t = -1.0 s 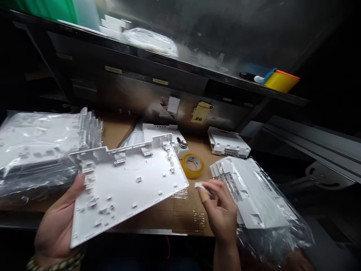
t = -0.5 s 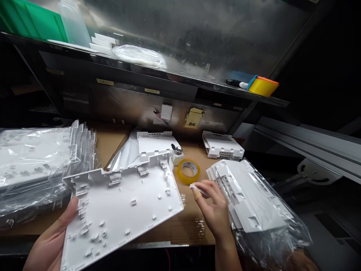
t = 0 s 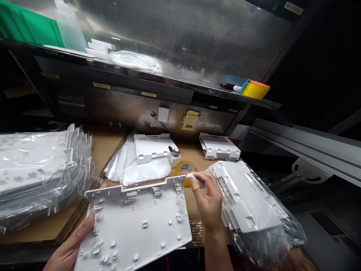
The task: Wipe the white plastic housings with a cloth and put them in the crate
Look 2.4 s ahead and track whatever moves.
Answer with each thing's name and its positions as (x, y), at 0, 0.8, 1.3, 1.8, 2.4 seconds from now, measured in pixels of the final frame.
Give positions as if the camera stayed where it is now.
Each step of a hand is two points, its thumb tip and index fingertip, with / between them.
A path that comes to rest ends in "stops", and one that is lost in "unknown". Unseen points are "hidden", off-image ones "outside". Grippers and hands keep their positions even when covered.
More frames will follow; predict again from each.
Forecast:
white plastic housing: (137, 226) (157, 220) (171, 218) (179, 216) (203, 202)
small white cloth: (191, 176) (164, 180) (184, 171) (184, 173) hidden
clear plastic bag: (144, 172) (144, 172) (144, 172) (144, 172) (153, 169)
left hand: (99, 214)/(103, 195) (153, 201)/(148, 179) unknown
right hand: (193, 178)/(191, 173) (166, 187)/(162, 180) (183, 167)/(188, 168) (208, 206)/(196, 205) (227, 206)/(219, 200)

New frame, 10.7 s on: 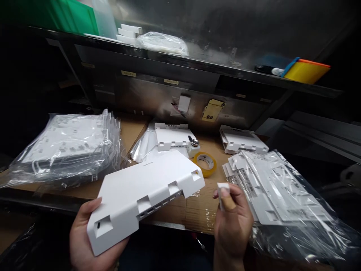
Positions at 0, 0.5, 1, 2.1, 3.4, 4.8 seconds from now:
white plastic housing: hidden (160, 183) (158, 198) (169, 196) (174, 195) (158, 180)
small white cloth: (223, 189) (215, 188) (214, 184) (222, 188) (229, 184) (180, 201)
right hand: (223, 189)/(222, 188) (218, 179)/(213, 178) (216, 184)/(206, 182) (222, 187)/(214, 186) (235, 181)/(225, 181) (186, 205)/(182, 199)

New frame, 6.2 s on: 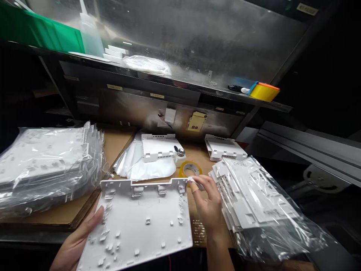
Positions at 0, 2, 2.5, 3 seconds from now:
white plastic housing: (144, 222) (148, 225) (158, 228) (172, 222)
left hand: (102, 216)/(108, 195) (114, 199)/(140, 193) unknown
right hand: (196, 182)/(193, 177) (189, 196)/(178, 199) (200, 203)/(189, 203) unknown

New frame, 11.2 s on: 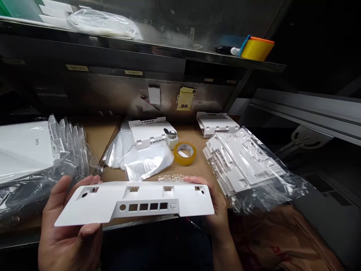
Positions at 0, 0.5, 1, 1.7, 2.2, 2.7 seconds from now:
white plastic housing: (138, 200) (122, 208) (136, 203) (158, 195) (155, 189) (151, 194)
right hand: (193, 197)/(192, 181) (189, 200)/(189, 185) (184, 198)/(187, 180) (199, 205)/(196, 192) (202, 191)/(205, 178) (211, 194)/(197, 184)

